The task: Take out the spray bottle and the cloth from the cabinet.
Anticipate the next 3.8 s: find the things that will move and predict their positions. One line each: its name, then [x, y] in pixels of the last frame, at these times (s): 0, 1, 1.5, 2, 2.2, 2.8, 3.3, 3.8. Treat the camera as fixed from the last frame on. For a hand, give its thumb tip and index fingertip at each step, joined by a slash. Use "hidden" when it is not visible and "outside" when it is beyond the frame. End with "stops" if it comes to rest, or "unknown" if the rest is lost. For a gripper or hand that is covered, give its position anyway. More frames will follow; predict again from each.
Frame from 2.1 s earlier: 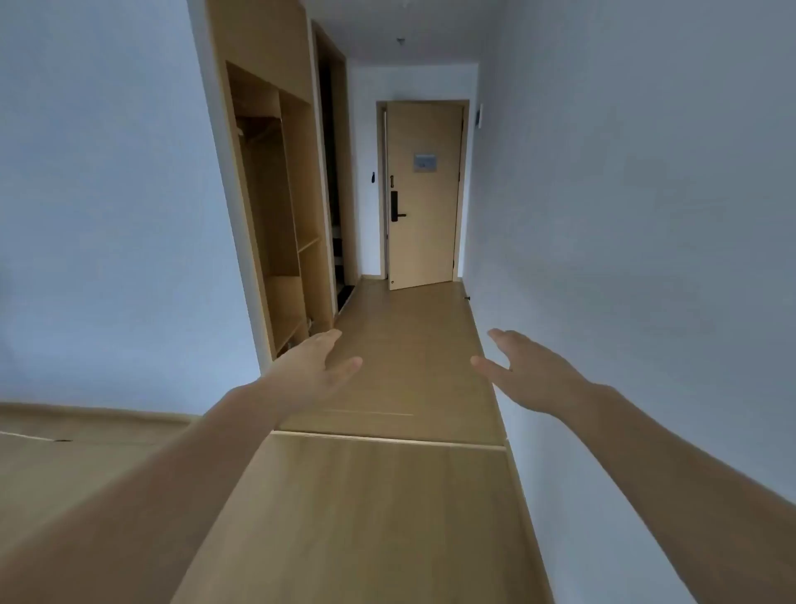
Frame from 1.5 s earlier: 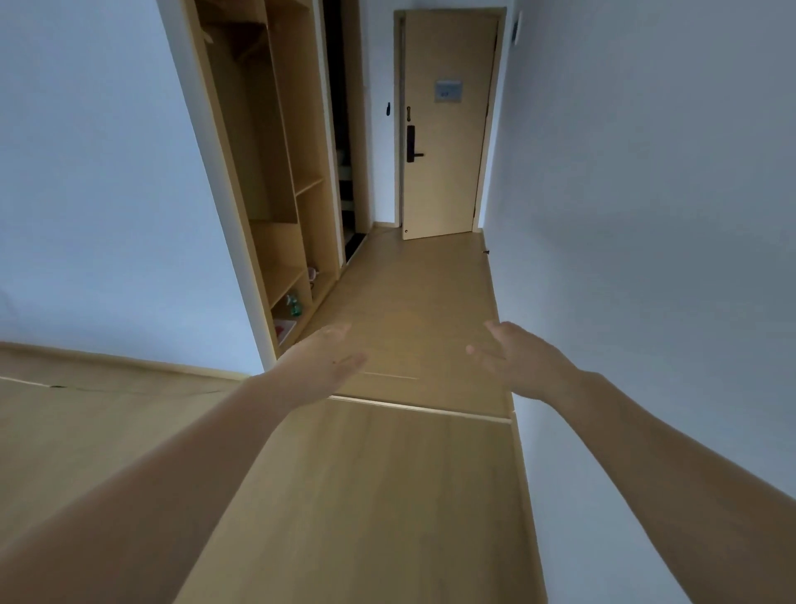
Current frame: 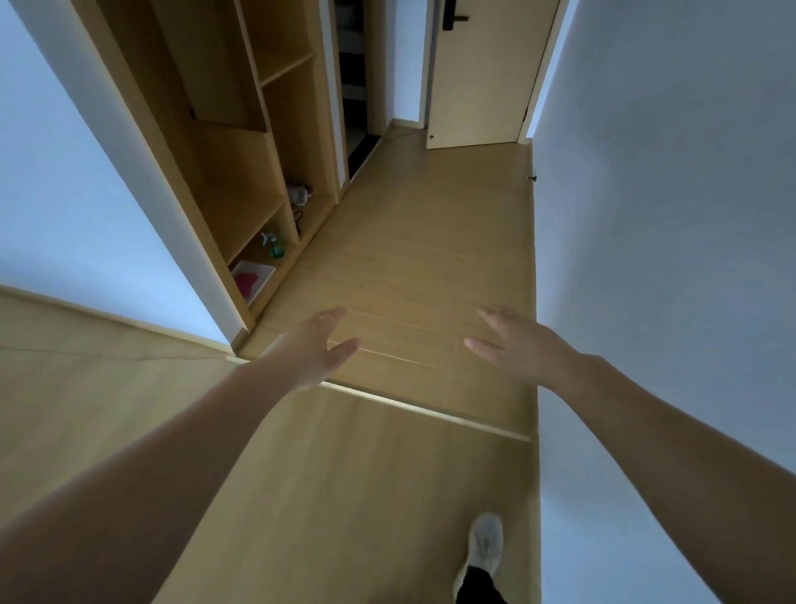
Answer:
left hand: [358, 340]/[344, 305] [387, 203]/[366, 196] [363, 156]/[349, 156] [365, 129]/[345, 139] [354, 135]/[332, 137] [282, 126]/[267, 129] [259, 127]/[241, 129] [251, 129]/[231, 132]
right hand: [465, 338]/[479, 303] [436, 178]/[434, 165] [405, 131]/[400, 122] [391, 108]/[380, 103] [378, 109]/[365, 105] [304, 103]/[293, 99] [276, 106]/[263, 104] [259, 116]/[246, 116]

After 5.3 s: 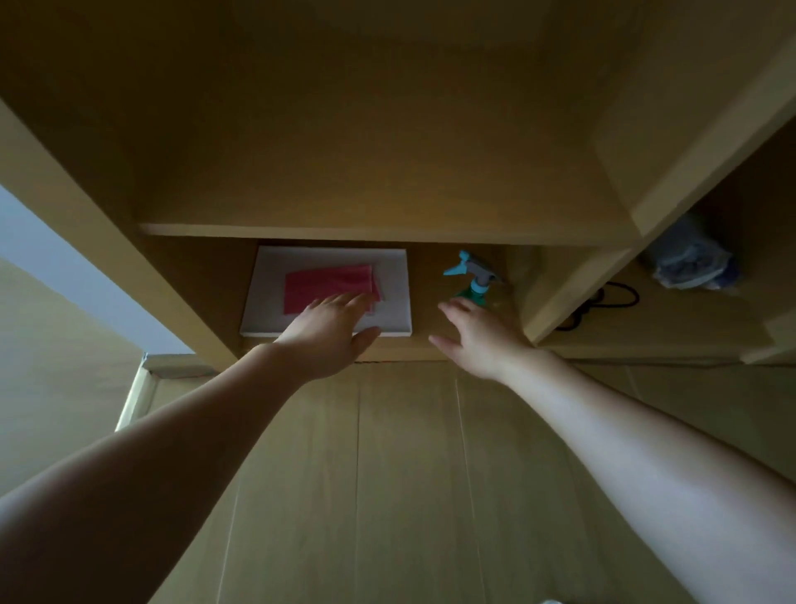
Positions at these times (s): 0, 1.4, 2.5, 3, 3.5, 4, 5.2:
teal spray bottle: [473, 286] [456, 309] [326, 378] [258, 384] [233, 398] [248, 393] [332, 229]
pink cloth: [330, 286] [330, 286] [330, 286] [330, 286] [332, 289] [323, 303] [363, 131]
left hand: [379, 325]/[375, 292] [387, 339]/[387, 294] [329, 348]/[322, 329] [269, 356]/[263, 346] [239, 378]/[240, 364] [254, 371]/[253, 358] [351, 162]/[340, 160]
right hand: [430, 332]/[439, 295] [467, 297]/[465, 278] [346, 352]/[336, 334] [330, 327]/[328, 297] [315, 310]/[327, 286] [337, 301]/[323, 289] [369, 150]/[334, 98]

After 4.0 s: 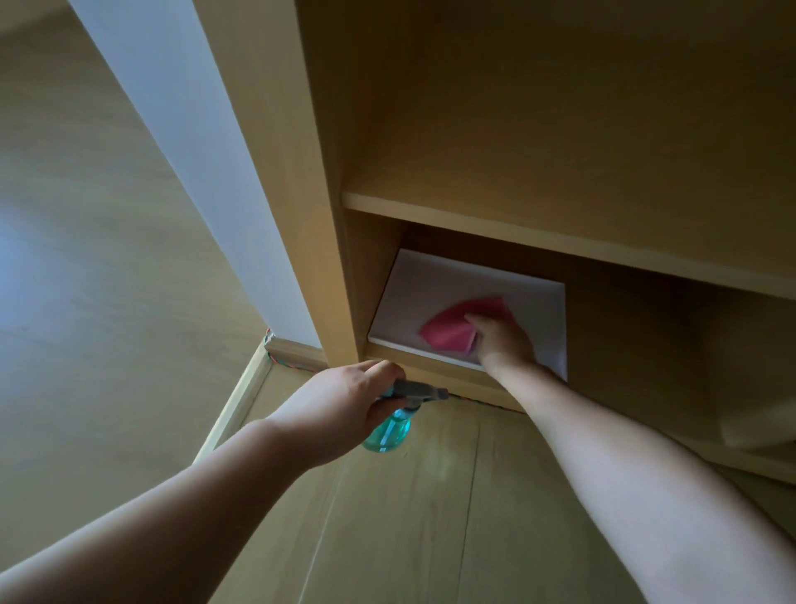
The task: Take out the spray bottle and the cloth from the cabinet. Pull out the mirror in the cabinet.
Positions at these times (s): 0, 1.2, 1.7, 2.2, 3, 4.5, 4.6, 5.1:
pink cloth: [463, 325] outside hidden hidden hidden hidden hidden hidden
left hand: [409, 396]/[403, 377] outside unknown
right hand: [483, 327]/[466, 310] outside unknown

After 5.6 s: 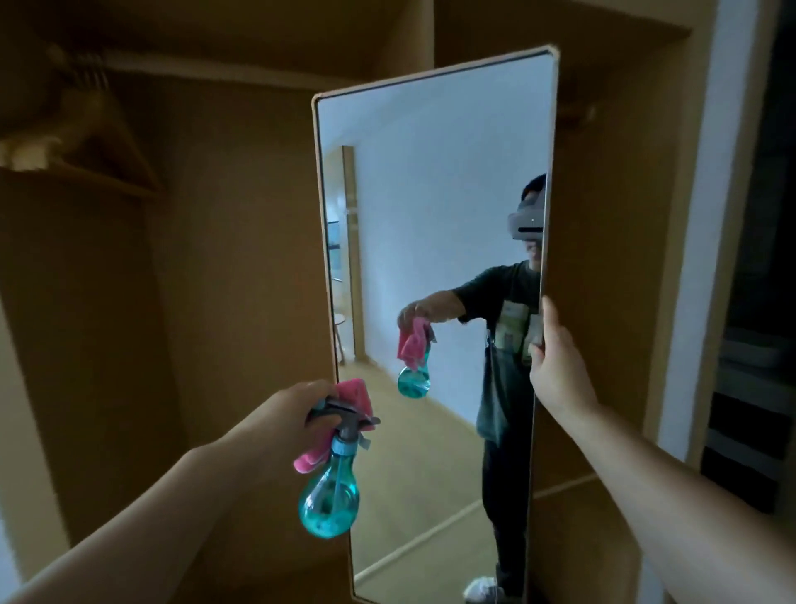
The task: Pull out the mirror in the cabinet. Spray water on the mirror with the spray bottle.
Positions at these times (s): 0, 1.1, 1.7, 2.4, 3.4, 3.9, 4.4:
teal spray bottle: [333, 479] [409, 454] [401, 453] [406, 422] [434, 288] [460, 282] [503, 287]
pink cloth: [345, 413] [394, 397] [371, 402] [335, 425] [283, 315] [279, 317] [309, 318]
left hand: [337, 416]/[344, 407] [399, 391]/[399, 381] [390, 388]/[381, 373] [351, 379]/[342, 402] [268, 302]/[289, 282] [262, 300]/[285, 284] [291, 310]/[312, 297]
right hand: [532, 343]/[545, 296] [501, 344]/[495, 311] [403, 403]/[405, 392] [397, 355]/[395, 344] [409, 211]/[397, 212] [445, 210]/[436, 225] [494, 212]/[482, 223]

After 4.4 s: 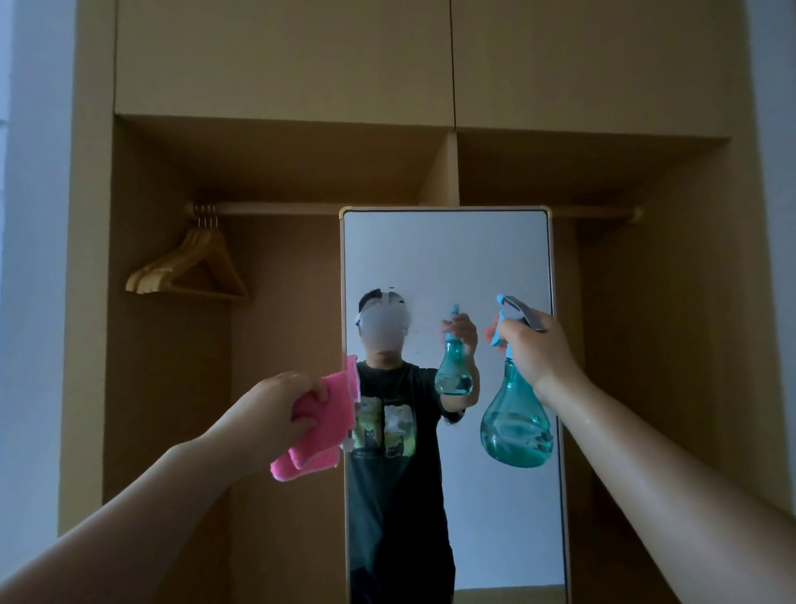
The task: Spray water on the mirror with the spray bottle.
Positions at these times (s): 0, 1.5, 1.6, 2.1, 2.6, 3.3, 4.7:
teal spray bottle: [515, 402] [603, 452] [606, 462] [609, 546] [609, 579] [535, 584] outside
pink cloth: [321, 423] [373, 465] [375, 467] [371, 506] [368, 525] [325, 546] [274, 593]
left hand: [307, 414]/[326, 403] [363, 450]/[391, 428] [365, 453]/[391, 433] [363, 489]/[385, 466] [361, 507]/[383, 479] [318, 526]/[340, 501] [267, 573]/[295, 538]
right hand: [501, 326]/[492, 336] [582, 365]/[571, 385] [585, 378]/[571, 394] [572, 452]/[566, 461] [569, 476]/[566, 499] [491, 491]/[494, 502] [448, 528]/[436, 526]

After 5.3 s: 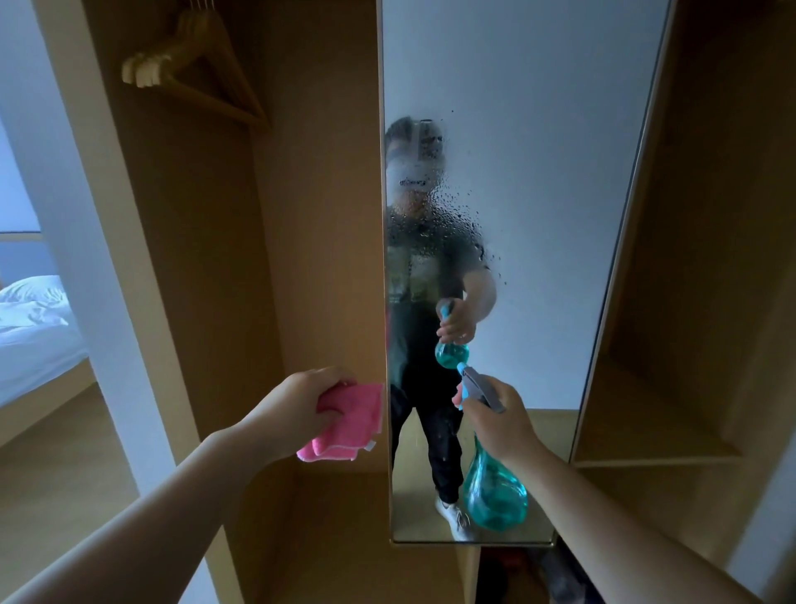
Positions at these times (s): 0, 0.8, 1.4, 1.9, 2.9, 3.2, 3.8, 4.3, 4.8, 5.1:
teal spray bottle: [493, 468] [548, 488] [586, 498] [628, 525] outside outside [561, 600] [528, 592] [511, 599] outside
pink cloth: [346, 421] [381, 431] [405, 433] [433, 453] [422, 519] [420, 525] [382, 532] [355, 536] [342, 543] [349, 557]
left hand: [337, 405]/[360, 381] [375, 412]/[397, 391] [397, 417]/[420, 402] [425, 437]/[449, 421] [418, 504]/[438, 485] [416, 509]/[437, 492] [379, 516]/[397, 487] [350, 522]/[371, 495] [336, 527]/[357, 500] [345, 542]/[366, 515]
right hand: [463, 397]/[461, 405] [521, 417]/[519, 423] [563, 428]/[562, 433] [599, 445]/[601, 454] [582, 524]/[584, 532] [583, 544]/[591, 556] [524, 529]/[520, 529] [490, 524]/[486, 527] [469, 528]/[470, 533] [480, 569]/[484, 576]

